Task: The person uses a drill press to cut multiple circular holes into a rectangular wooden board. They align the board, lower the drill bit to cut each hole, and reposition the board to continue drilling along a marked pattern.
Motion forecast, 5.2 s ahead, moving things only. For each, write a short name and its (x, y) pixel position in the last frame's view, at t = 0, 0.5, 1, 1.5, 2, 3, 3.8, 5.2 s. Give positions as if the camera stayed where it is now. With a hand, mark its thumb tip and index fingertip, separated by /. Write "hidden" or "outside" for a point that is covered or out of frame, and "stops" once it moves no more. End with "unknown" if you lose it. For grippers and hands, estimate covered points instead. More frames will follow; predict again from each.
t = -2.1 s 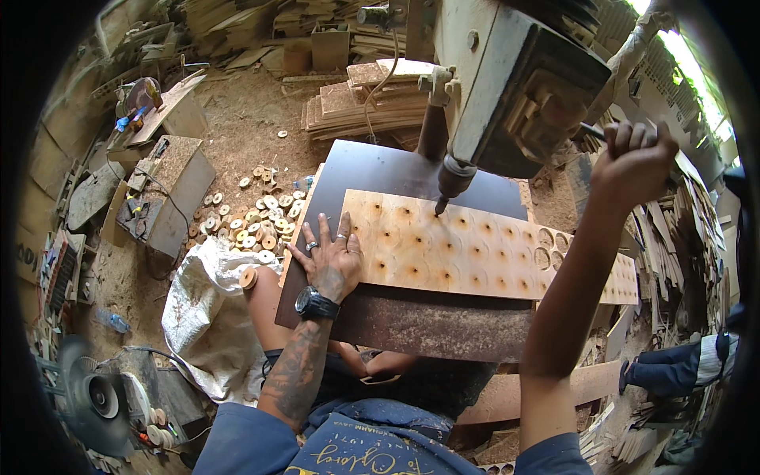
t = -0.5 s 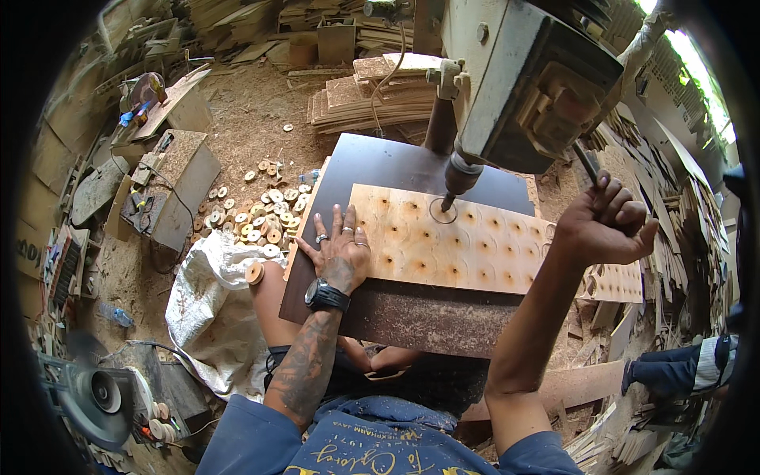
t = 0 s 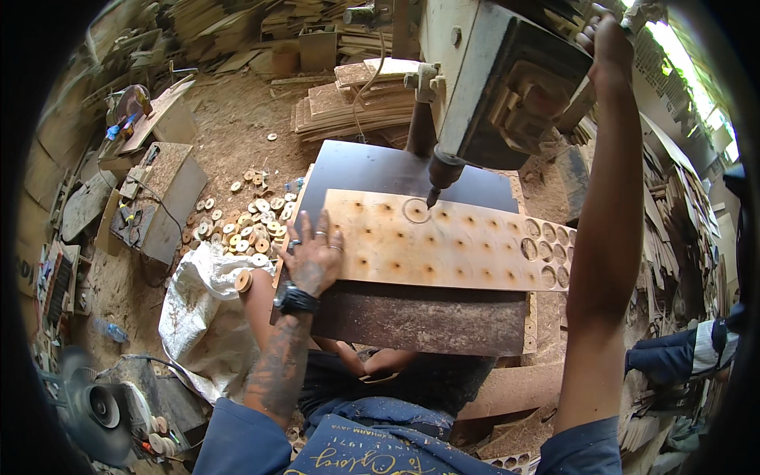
long plywood board with circular holes: (477, 246) (446, 244) (439, 244) (441, 245) (440, 242) (439, 246) (417, 243) (417, 241)
drill press feed lever: (597, 14) (597, 58) (595, 69) (565, 143) (555, 156) (578, 110) (582, 89) (560, 175)
left hand: (336, 233)/(318, 213) (290, 226)/(274, 206) (287, 224)/(275, 225) (309, 229)/(283, 236) (304, 229)/(283, 240) (313, 234)/(289, 242) (256, 226)/(233, 235) (259, 220)/(229, 237)
right hand: (602, 8)/(605, 26) (609, 18)/(611, 37) (617, 26)/(621, 31) (638, 172)/(614, 199) (619, 212)/(587, 224) (640, 79)/(636, 109) (628, 43)/(625, 64) (608, 210)/(581, 224)

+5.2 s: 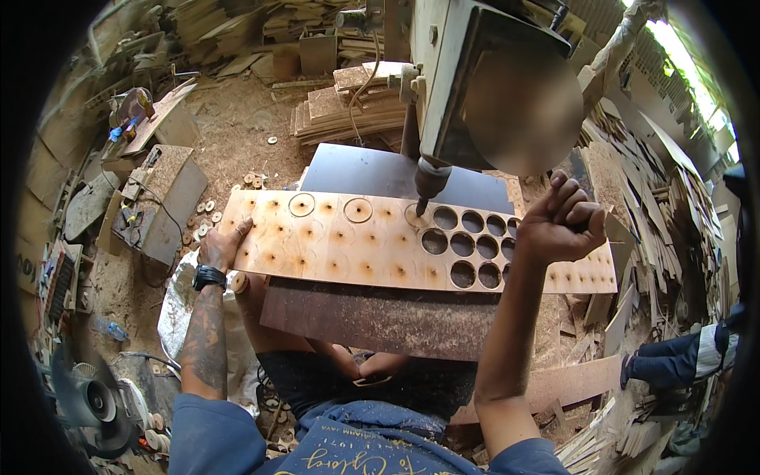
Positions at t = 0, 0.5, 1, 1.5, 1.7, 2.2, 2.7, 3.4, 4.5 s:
long plywood board with circular holes: (410, 243) (410, 243) (408, 244) (333, 263) (335, 263) (401, 249) (471, 243) (505, 245) (502, 246)
drill press feed lever: (550, 173) (550, 172) (567, 91) (585, 18) (581, 25) (579, 17) (580, 20) (586, 47) (544, 161)
left hand: (253, 222)/(224, 238) (252, 223)/(225, 241) (249, 228)/(231, 238) (157, 223)/(142, 236) (166, 228)/(147, 239) (243, 242)/(230, 231) (366, 295)/(353, 266) (438, 329)/(415, 284) (443, 324)/(415, 283)
right hand: (601, 210)/(573, 225) (607, 212)/(575, 225) (618, 47)/(621, 78) (584, 4)/(573, 9) (588, 7)/(579, 12) (587, 5)/(578, 9) outside/(570, 1) (603, 16)/(597, 28) (607, 217)/(573, 229)

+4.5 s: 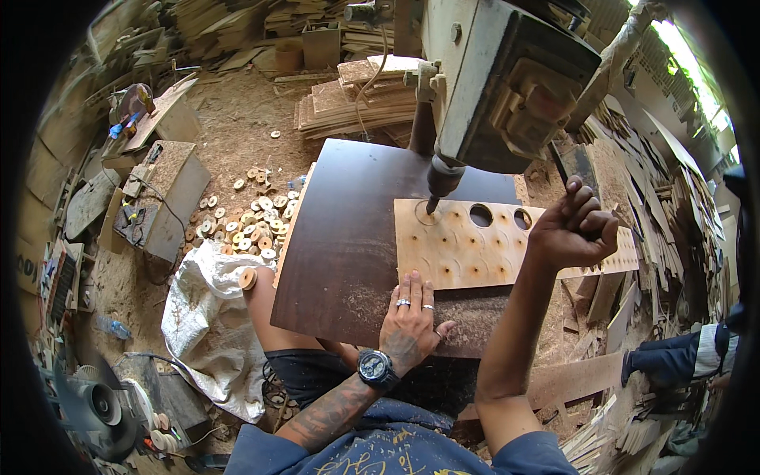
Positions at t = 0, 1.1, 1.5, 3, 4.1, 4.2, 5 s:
long plywood board with circular holes: (513, 246) (515, 246) (474, 244) (460, 247) (447, 242) (431, 241) (429, 242)
drill press feed lever: (559, 164) (606, 54) (586, 9) (562, 161) (592, 21) (590, 13) (600, 28)
left hand: (454, 323)/(426, 281) (446, 323)/(421, 279) (365, 310)/(336, 267) (352, 286)/(356, 266) (331, 274)/(332, 258) (308, 270)/(309, 254) (275, 222)/(250, 214)
right hand: (619, 222)/(586, 233) (624, 23)/(627, 47) (592, 0)/(597, 18) (625, 217)/(592, 232) outside/(599, 12) outside/(593, 9) (612, 8)/(610, 22)

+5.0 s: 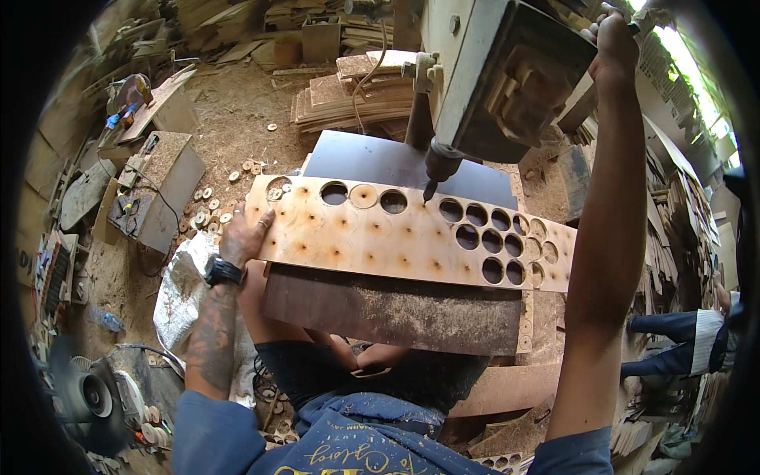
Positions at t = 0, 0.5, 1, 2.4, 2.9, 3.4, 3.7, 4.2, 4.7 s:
long plywood board with circular holes: (422, 236) (414, 236) (418, 236) (419, 236) (401, 239) (341, 243) (335, 238) (347, 239) (347, 239)
drill press feed lever: (598, 26) (596, 24) (586, 87) (557, 142) (585, 10) (592, 21) (593, 29) (594, 19) (592, 16)
small wooden disc: (236, 271) (236, 271) (236, 271) (236, 271) (236, 271) (236, 271) (236, 271) (236, 271) (220, 282)
left hand: (268, 213)/(243, 205) (263, 217)/(243, 217) (269, 219)/(250, 222) (273, 216)/(249, 231) (238, 217)/(219, 227) (173, 210)/(151, 210) (214, 205)/(195, 184) (260, 210)/(241, 188) (221, 277)/(222, 267)
right hand: (612, 6)/(608, 20) (615, 10)/(602, 17) (641, 45)/(635, 71) (637, 196)/(600, 209) outside/(579, 7) (588, 6)/(581, 7) (591, 7)/(582, 5) (595, 8)/(583, 3) (600, 8)/(589, 7)

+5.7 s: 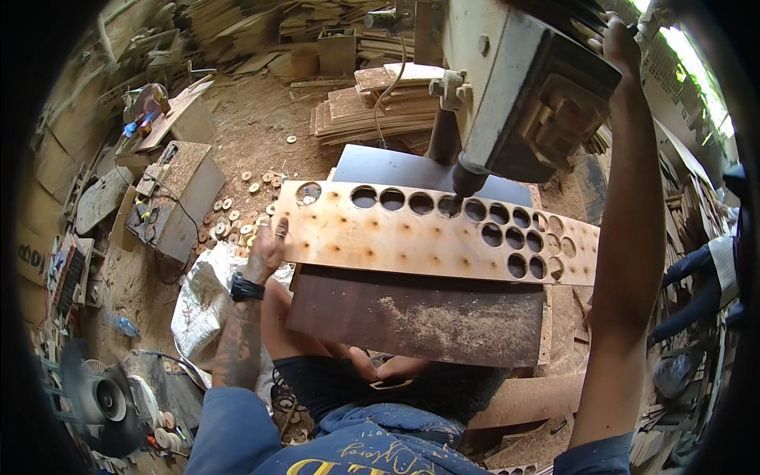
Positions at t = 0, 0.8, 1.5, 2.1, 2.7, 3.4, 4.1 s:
long plywood board with circular holes: (445, 235) (504, 248) hidden hidden (503, 248) (466, 247) (407, 259)
drill press feed lever: (606, 26) (610, 32) (595, 146) (583, 178) (589, 166) (601, 26) (596, 28)
left hand: (289, 225)/(275, 227) (408, 276)/(367, 246) unknown
right hand: (611, 15)/(601, 16) (608, 24)/(608, 24) (669, 144)/(652, 175) (636, 228)/(604, 244) (666, 206)/(633, 224) (593, 7)/(589, 13) (591, 7)/(586, 14)

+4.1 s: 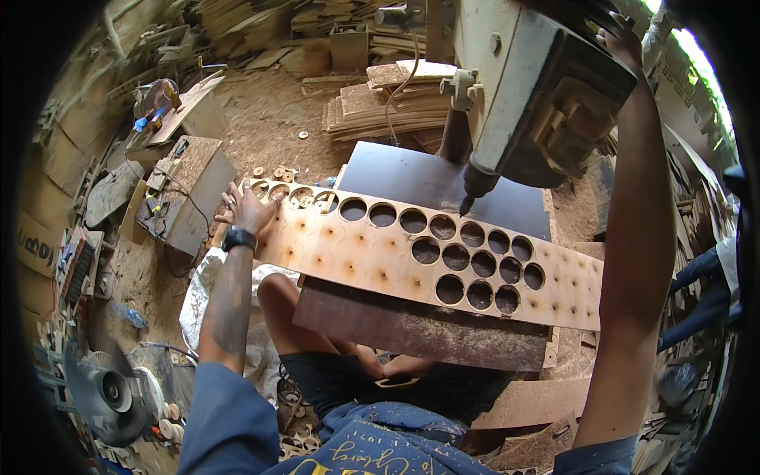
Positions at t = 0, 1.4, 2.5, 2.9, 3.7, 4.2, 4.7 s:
long plywood board with circular holes: (416, 254) (448, 210) (433, 199) stops
drill press feed lever: (610, 26) (605, 26) (610, 142) (594, 168) (591, 195) (591, 182) (621, 118)
left hand: (283, 195)/(242, 179) (291, 187)/(275, 204) (286, 172)/(258, 185) (288, 165)/(257, 184) (287, 167)/(256, 185) stops
right hand: (605, 5)/(601, 12) (605, 5)/(608, 19) (684, 142)/(665, 181) (656, 216)/(625, 239) (639, 240)/(604, 250) (646, 234)/(611, 246) (678, 87)/(673, 121)

